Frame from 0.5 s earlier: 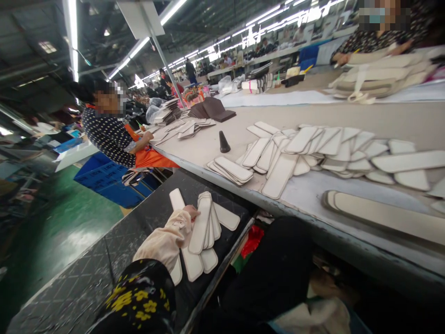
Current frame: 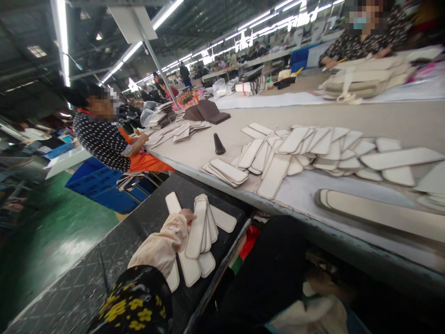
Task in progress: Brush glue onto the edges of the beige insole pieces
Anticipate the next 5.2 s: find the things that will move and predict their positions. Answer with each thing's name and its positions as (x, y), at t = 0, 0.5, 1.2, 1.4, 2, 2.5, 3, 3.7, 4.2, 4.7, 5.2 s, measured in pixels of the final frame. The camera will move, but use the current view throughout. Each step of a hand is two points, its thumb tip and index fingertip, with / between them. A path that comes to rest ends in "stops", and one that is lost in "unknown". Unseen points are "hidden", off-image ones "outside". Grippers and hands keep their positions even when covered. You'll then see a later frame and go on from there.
yellow glue brush: hidden outside (433, 200) (410, 196) outside outside (420, 207) outside outside hidden hidden
beige insole piece with white insert: (197, 227) (211, 216) (245, 188) (245, 188) hidden hidden hidden hidden hidden hidden hidden
beige insole piece: (386, 212) (386, 212) (388, 214) (394, 213) (389, 211) (391, 211) (391, 209) (384, 209) (378, 208) (384, 212) (384, 212)

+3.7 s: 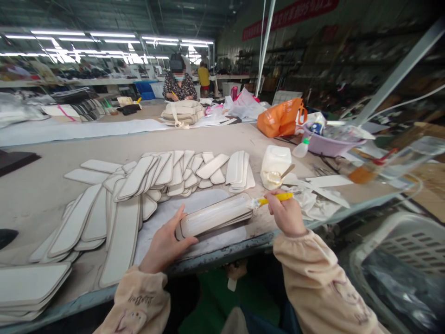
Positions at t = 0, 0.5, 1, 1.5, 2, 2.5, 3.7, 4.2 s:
yellow glue brush: (273, 199) (242, 218) (304, 189) (315, 187) (318, 187) (311, 186) (257, 191) (256, 193)
left hand: (193, 236)/(183, 205) (194, 237)/(182, 205) (196, 197)/(192, 190) (230, 180)/(229, 174) (232, 181)/(232, 182) (230, 176)/(229, 178) (182, 226)/(183, 232) (183, 228)/(184, 233)
right hand: (269, 194)/(265, 201) (238, 214)/(235, 217) (309, 185)/(302, 187) (317, 181)/(309, 183) (319, 181)/(311, 184) (313, 180)/(305, 184) (246, 197)/(250, 189) (245, 200)/(250, 192)

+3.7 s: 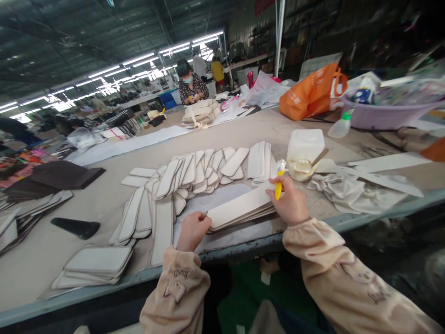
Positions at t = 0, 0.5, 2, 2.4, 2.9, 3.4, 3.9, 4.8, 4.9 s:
yellow glue brush: (280, 183) (279, 185) (281, 186) (279, 187) (284, 185) (279, 187) (277, 192) (258, 211) (260, 213)
beige insole piece: (242, 212) (242, 212) (239, 212) (238, 212) (242, 210) (239, 211) (225, 208) (221, 213) (222, 214)
white insole insert strip: (240, 206) (240, 206) (239, 209) (237, 210) (240, 208) (239, 209) (223, 208) (216, 216) (217, 217)
left hand: (207, 220)/(209, 225) (208, 222)/(209, 226) (211, 218)/(209, 225) (212, 219)/(209, 225) (204, 210)/(202, 207) (216, 215)/(215, 208) (197, 201)/(191, 196) (181, 197)/(181, 197) (181, 197)/(181, 198)
right hand: (268, 190)/(272, 182) (267, 193)/(272, 184) (269, 194)/(275, 183) (270, 194)/(275, 184) (269, 194)/(276, 183) (268, 195)/(273, 185) (261, 202)/(271, 190) (246, 222)/(254, 211) (246, 223)/(254, 211)

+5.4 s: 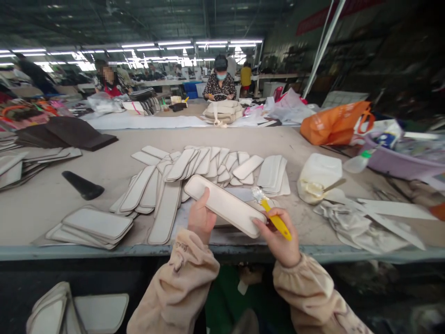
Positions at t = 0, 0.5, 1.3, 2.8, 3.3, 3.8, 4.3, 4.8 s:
yellow glue brush: (274, 216) (274, 215) (274, 219) (270, 219) (282, 212) (283, 203) (290, 208) (245, 213)
beige insole piece: (226, 206) (228, 205) (226, 206) (223, 205) (170, 177) (157, 182) (143, 186) (143, 186)
white insole insert strip: (226, 206) (228, 205) (226, 206) (223, 205) (170, 177) (157, 182) (143, 186) (143, 186)
left hand: (207, 188)/(212, 185) (219, 192)/(226, 190) (216, 189)/(221, 187) (225, 200)/(221, 195) (174, 171)/(172, 168) unknown
right hand: (257, 222)/(268, 216) (256, 222)/(268, 214) (255, 225)/(267, 217) (253, 223)/(262, 216) (269, 216)/(276, 210) (273, 206)/(278, 202) (287, 206)/(281, 206) (243, 209)/(240, 212)

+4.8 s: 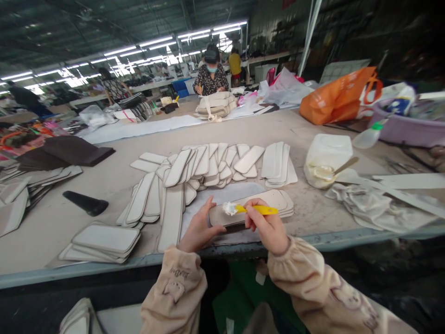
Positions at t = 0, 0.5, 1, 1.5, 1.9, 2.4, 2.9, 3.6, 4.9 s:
yellow glue brush: (252, 210) (253, 208) (303, 197) (247, 216) (295, 202) (287, 209) (239, 229) (239, 230) (399, 189)
left hand: (224, 228)/(212, 196) (227, 227)/(212, 193) (228, 225)/(214, 191) (228, 229)/(214, 193) (229, 227)/(216, 192) (229, 227)/(215, 193) (229, 228)/(212, 192) (229, 227)/(213, 193) (269, 175)/(263, 173)
right hand: (249, 207)/(246, 210) (249, 204)/(247, 212) (295, 193)/(292, 198) (244, 211)/(243, 218) (290, 197)/(290, 209) (282, 208)/(281, 207) (233, 232)/(230, 233) (235, 233)/(231, 234) (402, 183)/(387, 184)

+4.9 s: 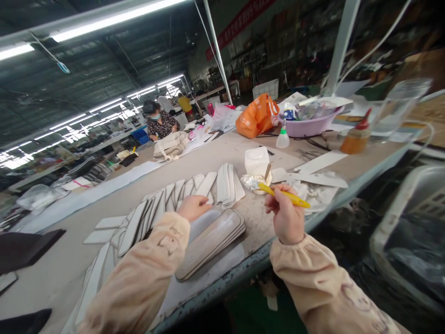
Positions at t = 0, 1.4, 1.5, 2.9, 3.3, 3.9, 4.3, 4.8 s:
yellow glue brush: (278, 193) (258, 197) (255, 198) (239, 214) (239, 215) stops
white insole insert strip: hidden (204, 226) (202, 232) (205, 241) stops
left hand: (211, 206)/(209, 203) (169, 236)/(168, 235) (169, 236)/(168, 235) (174, 264)/(177, 271) (174, 262)/(177, 268) (179, 266)/(177, 266) (179, 264)/(177, 271) (179, 263)/(176, 273)
right hand: (276, 189)/(273, 190) (250, 200)/(250, 192) (247, 202)/(248, 193) (235, 219)/(235, 213) (235, 220)/(234, 214) stops

